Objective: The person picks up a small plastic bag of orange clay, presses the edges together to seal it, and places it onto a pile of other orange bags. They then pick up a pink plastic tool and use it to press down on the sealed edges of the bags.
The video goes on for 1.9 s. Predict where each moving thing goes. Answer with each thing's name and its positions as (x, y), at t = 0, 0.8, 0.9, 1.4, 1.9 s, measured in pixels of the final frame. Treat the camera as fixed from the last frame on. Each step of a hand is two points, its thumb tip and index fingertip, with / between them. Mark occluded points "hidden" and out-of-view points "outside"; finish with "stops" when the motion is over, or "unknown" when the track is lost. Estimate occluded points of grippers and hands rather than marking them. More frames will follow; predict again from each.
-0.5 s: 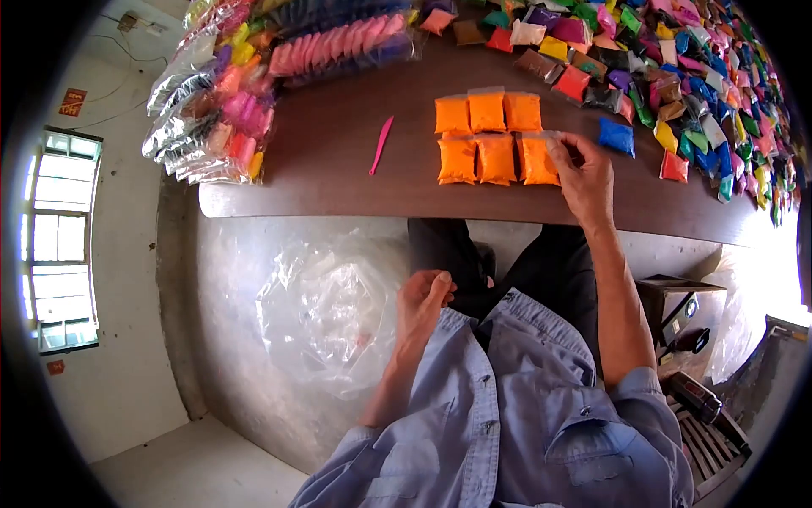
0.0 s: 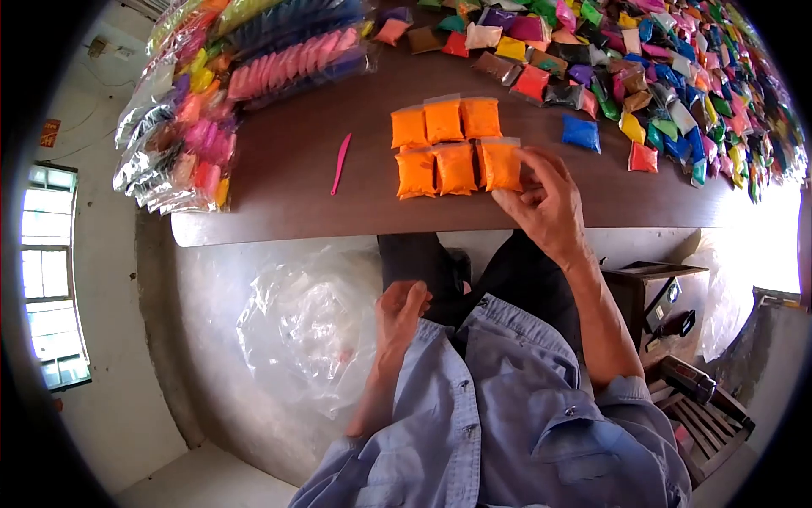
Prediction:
small orange clay bag: (500, 165) (486, 161) (486, 161) (476, 160) (407, 159)
small orange clay bag: (455, 168) (455, 168) (455, 168) (452, 165) (385, 164)
small orange clay bag: (416, 174) (416, 174) (416, 174) (414, 172) (352, 171)
small orange clay bag: (409, 127) (409, 127) (409, 127) (403, 126) (342, 129)
small orange clay bag: (443, 119) (443, 119) (443, 119) (437, 115) (371, 117)
small orange clay bag: (481, 118) (481, 118) (481, 118) (474, 113) (412, 110)
pink plastic tool: (341, 163) (341, 163) (341, 163) (339, 160) (290, 174)
left hand: (420, 283)/(424, 287) (397, 281)/(382, 273) (407, 264)/(385, 244) (333, 178)/(329, 170) (287, 186)/(286, 182)
right hand: (503, 188)/(517, 153) (484, 203)/(507, 140) (475, 205)/(503, 123) (444, 196)/(446, 132) (382, 190)/(376, 137)

